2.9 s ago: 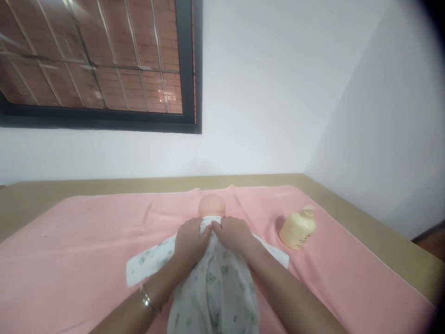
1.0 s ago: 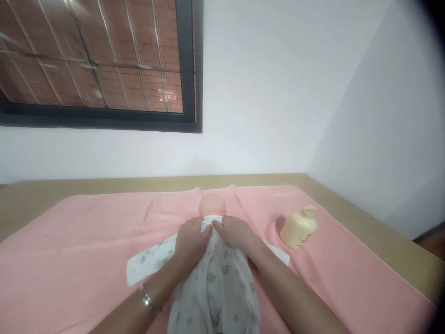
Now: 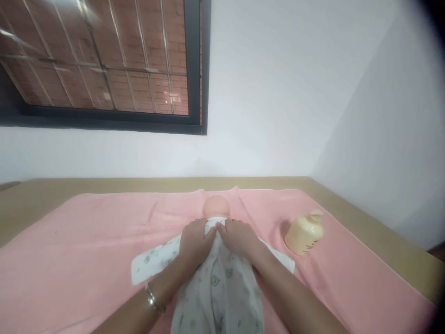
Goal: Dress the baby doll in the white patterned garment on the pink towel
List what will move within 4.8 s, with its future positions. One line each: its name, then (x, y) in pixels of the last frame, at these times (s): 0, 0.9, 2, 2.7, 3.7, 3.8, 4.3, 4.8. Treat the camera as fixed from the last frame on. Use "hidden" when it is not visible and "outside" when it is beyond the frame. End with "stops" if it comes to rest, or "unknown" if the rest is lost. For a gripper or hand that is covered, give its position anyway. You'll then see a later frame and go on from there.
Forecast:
white patterned baby garment: (216, 276) (215, 263) (216, 264) (215, 274) stops

